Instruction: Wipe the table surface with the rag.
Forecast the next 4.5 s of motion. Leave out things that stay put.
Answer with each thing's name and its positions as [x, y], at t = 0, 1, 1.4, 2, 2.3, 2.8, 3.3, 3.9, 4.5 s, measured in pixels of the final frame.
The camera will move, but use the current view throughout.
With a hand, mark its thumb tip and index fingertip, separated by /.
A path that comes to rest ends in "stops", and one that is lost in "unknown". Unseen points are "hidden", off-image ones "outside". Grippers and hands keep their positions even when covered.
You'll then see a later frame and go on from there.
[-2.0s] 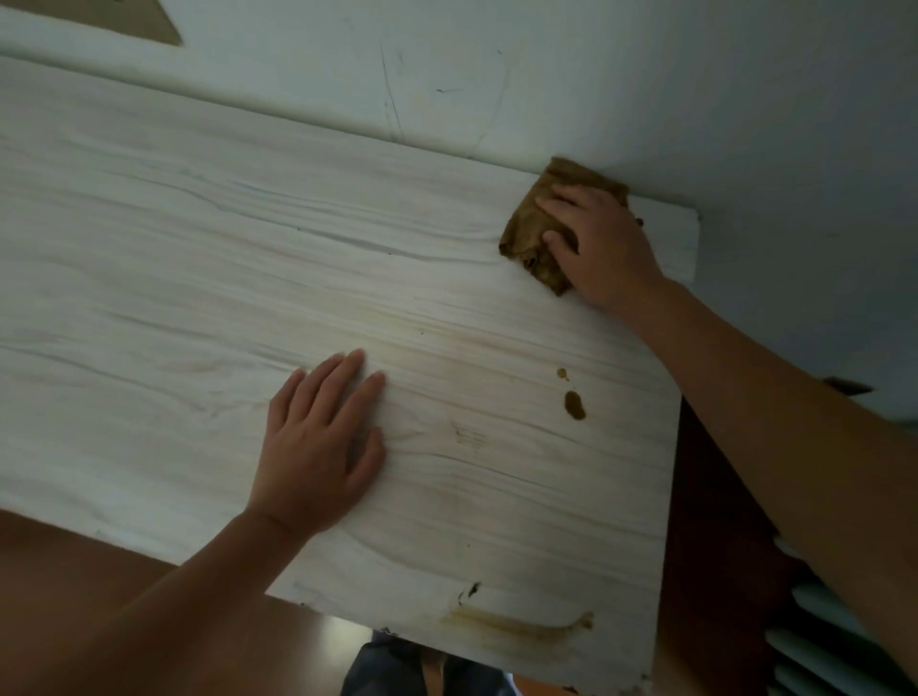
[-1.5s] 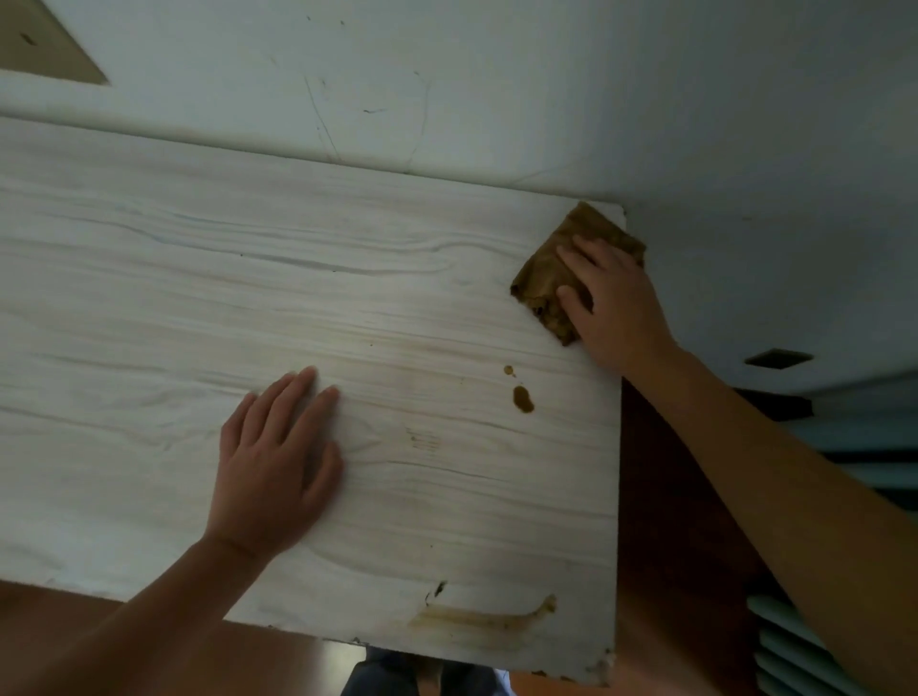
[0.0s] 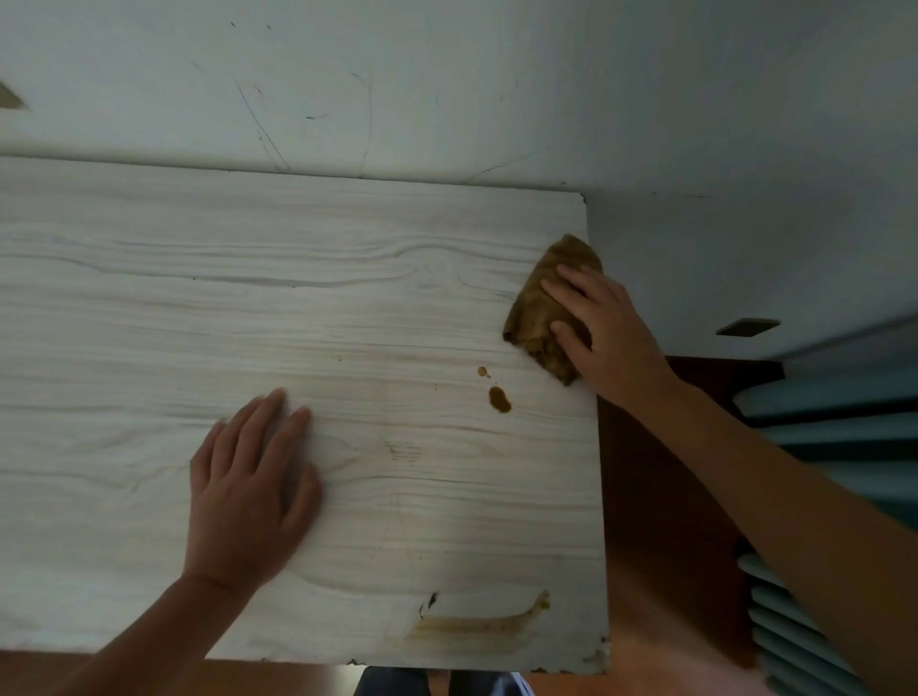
brown rag: [552, 306] [554, 484] [554, 388] [516, 334] [443, 466] [450, 395] [418, 524] [341, 350] [438, 370]
left hand: [306, 467]/[297, 413] [304, 473]/[296, 414] [305, 470]/[297, 412] [306, 468]/[296, 412] [307, 469]/[297, 413] [308, 467]/[298, 413] [283, 494]/[286, 440] [215, 523]/[219, 454] [213, 522]/[219, 455]
right hand: [556, 321]/[550, 280] [557, 508]/[560, 454] [561, 408]/[557, 363] [502, 359]/[495, 318] [435, 500]/[420, 445] [428, 420]/[438, 375] [405, 554]/[407, 491] [315, 374]/[327, 331] [408, 387]/[427, 347]

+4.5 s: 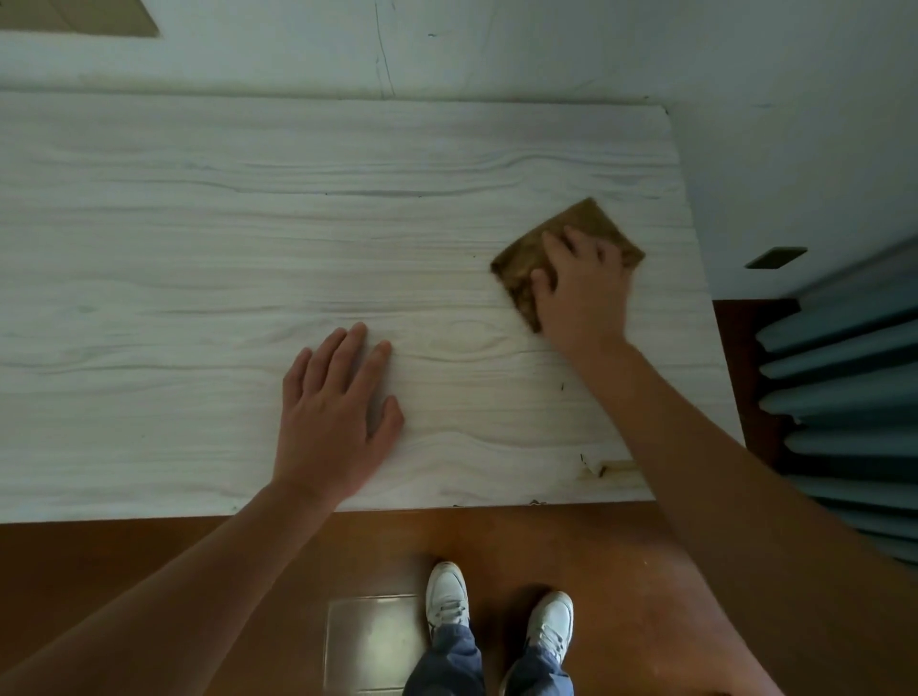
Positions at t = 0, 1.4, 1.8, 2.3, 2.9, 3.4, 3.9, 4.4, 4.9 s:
brown rag: [562, 260] [638, 325] [565, 452] [656, 446] [706, 453] [695, 387] [661, 227] [630, 137] [655, 242]
left hand: [388, 396]/[376, 344] [428, 426]/[410, 376] [430, 428]/[408, 374] [447, 428]/[427, 384] [505, 413]/[486, 368] [557, 332]/[540, 288] [548, 308]/[534, 265] stops
right hand: [537, 276]/[547, 243] [618, 335]/[628, 299] [565, 484]/[551, 438] [647, 473]/[630, 433] [716, 476]/[695, 435] [700, 399]/[687, 362] [669, 237]/[658, 209] [635, 140]/[636, 116] [658, 255]/[662, 224]

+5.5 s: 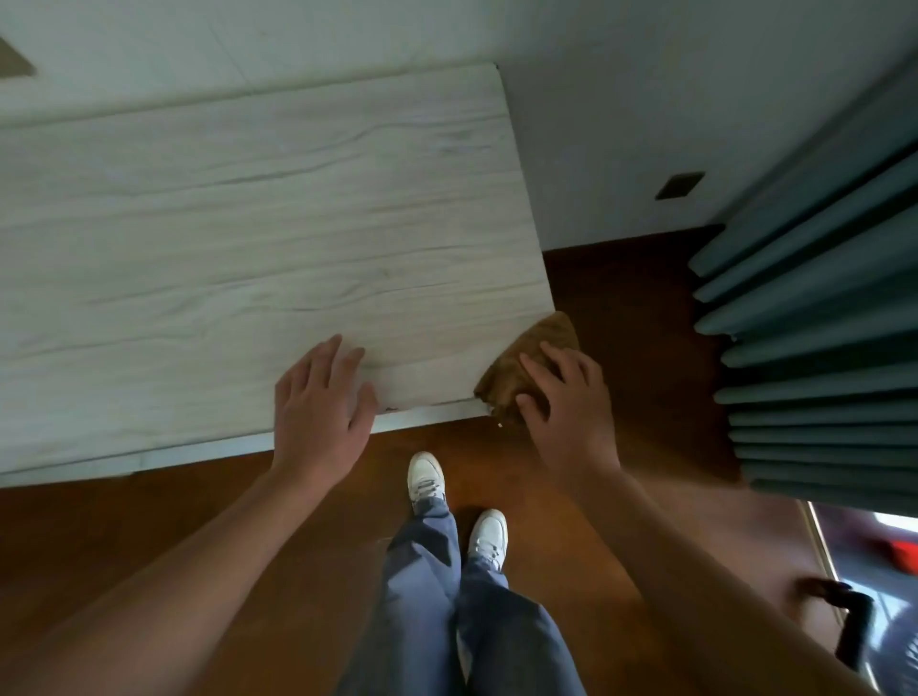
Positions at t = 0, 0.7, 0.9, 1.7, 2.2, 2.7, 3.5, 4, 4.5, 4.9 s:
brown rag: [526, 366] [420, 388] [353, 396] [309, 400] [340, 390] [137, 404] [100, 410] [83, 414] outside outside
left hand: [367, 385]/[357, 357] [245, 459]/[252, 423] [175, 452]/[175, 413] [76, 454]/[80, 414] [64, 452]/[64, 415] outside outside outside outside outside
right hand: [525, 393]/[530, 357] [410, 412]/[415, 383] [345, 420]/[350, 388] [318, 427]/[314, 385] [341, 405]/[344, 371] [140, 415]/[151, 381] [111, 425]/[122, 390] [95, 433]/[102, 397] outside outside

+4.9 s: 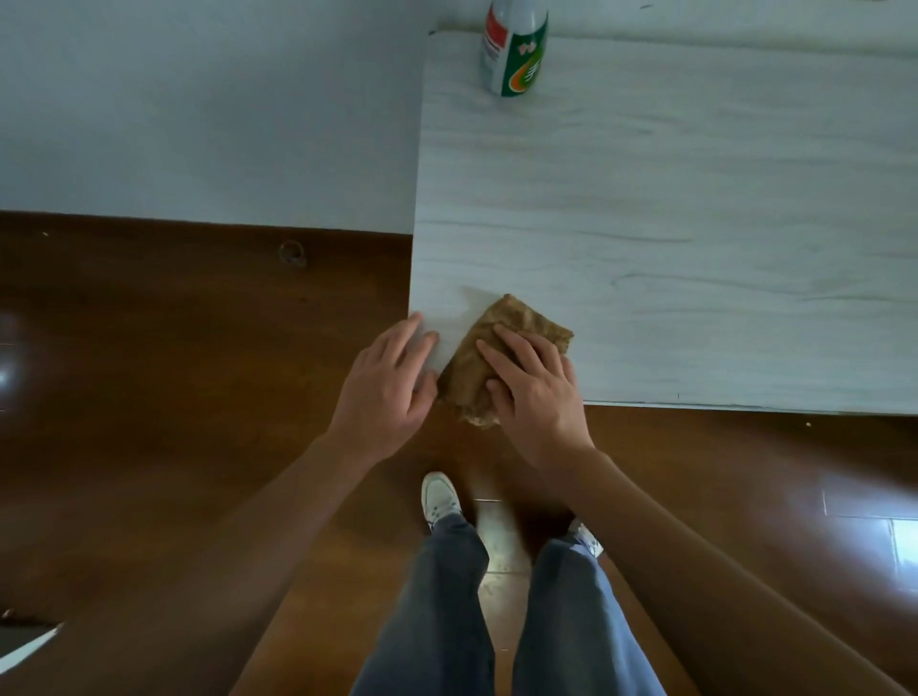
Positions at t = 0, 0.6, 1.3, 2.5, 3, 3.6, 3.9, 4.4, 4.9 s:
brown rag: [502, 357] [517, 285] [566, 241] [636, 111] [647, 58] stops
green and white spray bottle: [515, 37] [515, 37] [515, 37] [515, 37] [515, 37] [515, 37] [515, 37] [515, 37] [517, 4]
left hand: [430, 372]/[429, 338] [441, 321]/[424, 297] [518, 245]/[495, 234] [583, 90]/[589, 91] [600, 95]/[588, 96] [567, 118]/[548, 108] [542, 115]/[516, 81] [509, 143]/[488, 127] [474, 185]/[458, 173]
right hand: [498, 378]/[490, 343] [510, 309]/[502, 274] [594, 228]/[581, 197] [665, 94]/[677, 86] [659, 99]/[661, 80] [660, 125]/[665, 96] [662, 161]/[664, 129] [603, 97]/[605, 70] [500, 44]/outside

